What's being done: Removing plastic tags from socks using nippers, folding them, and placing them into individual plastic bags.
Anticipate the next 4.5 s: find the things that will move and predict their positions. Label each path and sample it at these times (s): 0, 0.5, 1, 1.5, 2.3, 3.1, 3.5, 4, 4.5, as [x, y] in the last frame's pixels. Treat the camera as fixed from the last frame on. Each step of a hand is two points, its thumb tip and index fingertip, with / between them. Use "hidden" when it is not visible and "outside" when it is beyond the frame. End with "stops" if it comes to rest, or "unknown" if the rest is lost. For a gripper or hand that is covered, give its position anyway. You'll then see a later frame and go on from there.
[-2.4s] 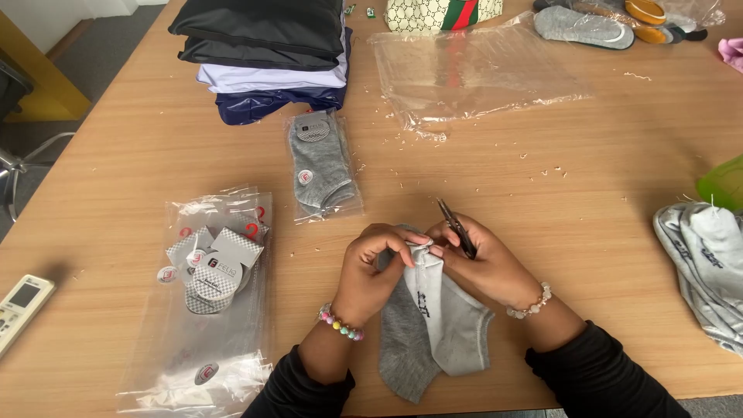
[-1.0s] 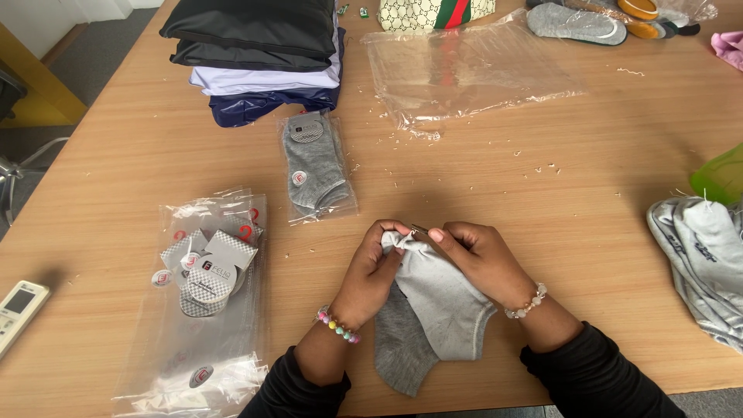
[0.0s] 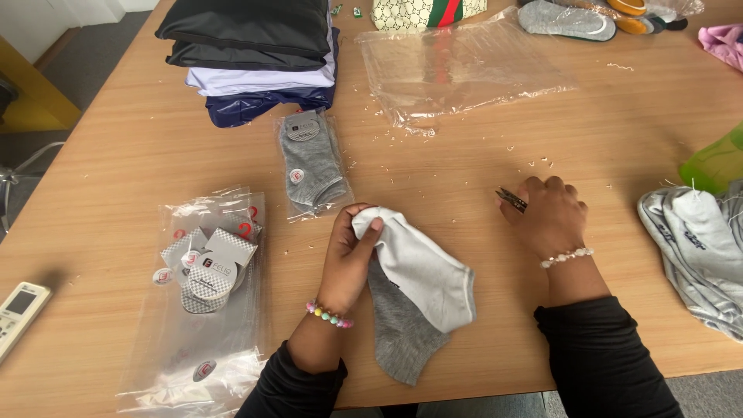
black thread nippers: [517, 202] [530, 214] stops
grey ankle sock: [420, 267] [390, 246] [470, 217] [381, 219] [389, 256] [402, 267] [420, 322] [414, 238] [404, 210]
left hand: [376, 223]/[374, 210] [334, 206]/[337, 193] [416, 245]/[418, 236] [396, 251]/[385, 243] [371, 234]/[376, 189] [374, 230]/[369, 185] [426, 251]/[429, 215] [392, 230]/[388, 234] [345, 214]/[344, 222]
right hand: [502, 206]/[526, 199] [437, 266]/[419, 233] [439, 231]/[441, 221] [436, 235]/[447, 213] [403, 284]/[397, 249] [404, 274]/[405, 270] [446, 350]/[447, 346] [423, 261]/[404, 246] [465, 196]/[456, 198]

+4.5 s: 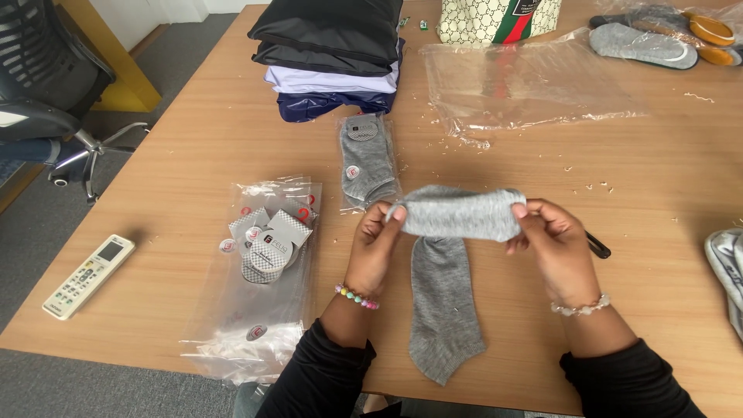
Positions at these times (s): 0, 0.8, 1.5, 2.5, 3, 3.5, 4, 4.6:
grey ankle sock: [457, 215] [476, 200] [475, 215] [467, 213] [471, 210] [448, 279] [386, 330] [403, 307]
left hand: [399, 211]/[397, 219] [397, 199]/[396, 195] [428, 220]/[413, 177] [391, 203]/[398, 204] [389, 203]/[400, 201] [381, 207]/[389, 189] [389, 237]/[406, 197] [398, 230]/[417, 196]
right hand: [522, 209]/[512, 209] [539, 207]/[544, 170] [519, 218]/[536, 180] [535, 211]/[545, 189] [541, 203]/[553, 186] [513, 321]/[529, 295] [468, 319]/[466, 310] [503, 258]/[504, 255]

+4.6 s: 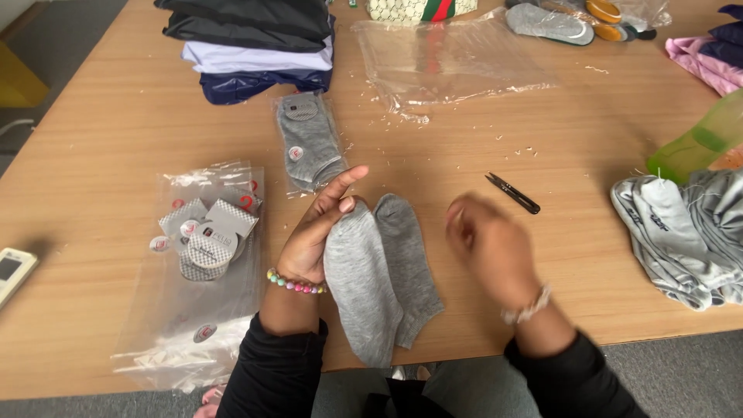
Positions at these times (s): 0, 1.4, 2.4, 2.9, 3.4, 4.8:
grey ankle sock: [362, 282] [402, 266] [399, 262] [368, 230] [371, 227] [382, 248]
grey ankle sock: [409, 267] hidden [414, 257] [377, 234] [369, 233] hidden
left hand: [349, 205]/[365, 170] [370, 210]/[380, 213] [395, 199]/[388, 184] [328, 175]/[328, 170] [319, 177]/[317, 175] [349, 191]/[346, 187]
right hand: [451, 223]/[451, 220] [413, 209]/[406, 198] [409, 199]/[420, 182] [391, 235]/[403, 239] [404, 238]/[403, 236] [402, 240]/[398, 230]

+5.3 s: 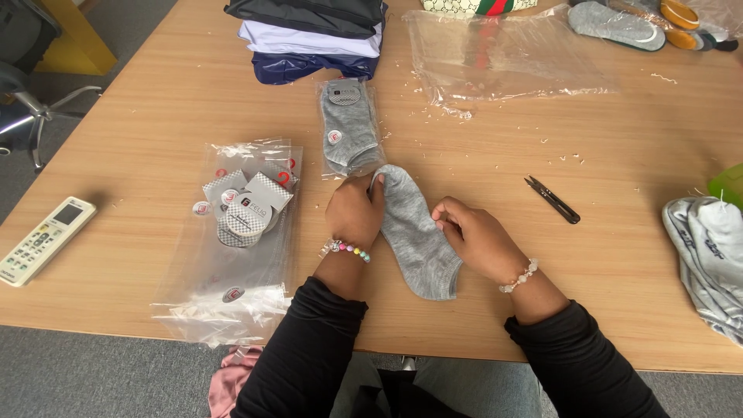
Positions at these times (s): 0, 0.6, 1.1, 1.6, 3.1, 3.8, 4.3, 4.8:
grey ankle sock: [416, 235] [417, 224] [427, 222] [433, 245] [458, 240] stops
round size sticker: [232, 294] [232, 294] [232, 294] [232, 294] [232, 294] [264, 278] [298, 260] [432, 265]
left hand: [378, 181]/[376, 178] [375, 170]/[380, 168] [422, 211]/[405, 182] [436, 218]/[440, 184] [453, 228]/[424, 235] [443, 226]/[420, 235] [441, 231]/[422, 238] [430, 268]/[430, 228]
right hand: [444, 225]/[438, 220] [432, 222]/[443, 217] [437, 229]/[435, 226] [468, 191]/[489, 174] [232, 288]/[227, 282] [246, 281]/[247, 281] [295, 257]/[300, 259] [437, 263]/[437, 266]

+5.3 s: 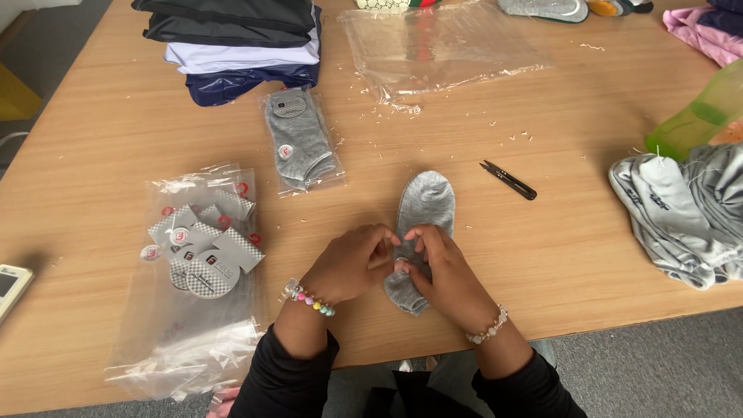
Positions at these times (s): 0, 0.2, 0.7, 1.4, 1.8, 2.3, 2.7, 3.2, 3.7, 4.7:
grey checkered cardboard sock label: [221, 266] [221, 266] [221, 266] [221, 266] [221, 266] [221, 266] [241, 265] [358, 214] [389, 189] [407, 210]
small red plastic hook: [253, 239] [253, 239] [253, 239] [253, 239] [253, 239] [253, 239] [307, 202] [363, 164] [376, 166] [399, 170]
left hand: [393, 271]/[394, 244] [393, 274]/[397, 245] [397, 275]/[396, 262] [399, 269]/[402, 263] [400, 275]/[399, 259] [252, 266]/[201, 242] [245, 270]/[232, 244] [359, 197]/[339, 177] [343, 173]/[373, 165] [389, 190]/[402, 180]
right hand: [406, 266]/[408, 240] [405, 268]/[408, 247] [411, 273]/[411, 256] [409, 270]/[414, 265] [414, 276]/[415, 261] [416, 271]/[420, 253] [420, 266]/[422, 250] [401, 221]/[394, 165] [397, 196]/[383, 180] [402, 189]/[390, 185]

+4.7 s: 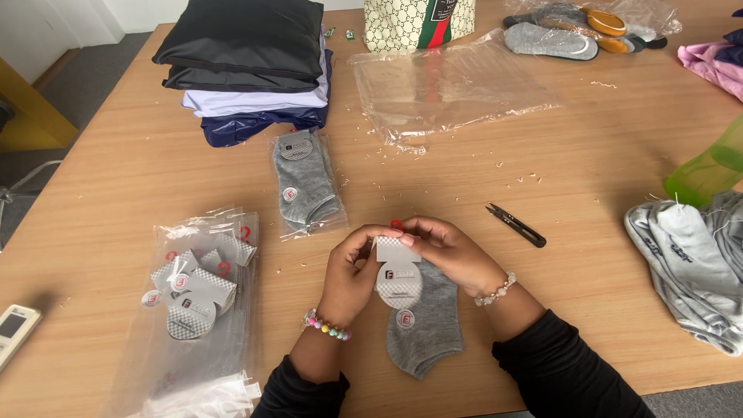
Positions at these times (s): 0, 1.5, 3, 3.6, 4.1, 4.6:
grey ankle sock: [432, 313] [432, 313] [432, 313] [432, 313] [432, 313] [422, 301]
grey checkered cardboard sock label: [398, 273] [394, 263] [367, 257] [373, 240] [452, 191] [431, 218]
small red plastic hook: [396, 224] [398, 243] hidden hidden [467, 246] [467, 246]
left hand: [387, 241]/[401, 231] [413, 279]/[387, 208] [395, 259]/[359, 203] [398, 250]/[353, 197] [407, 224]/[389, 209] [410, 224]/[408, 218]
right hand: [402, 238]/[391, 232] [396, 237]/[397, 246] [478, 232]/[482, 241] [402, 236]/[393, 228] [476, 187]/[477, 174] [451, 206]/[451, 188]

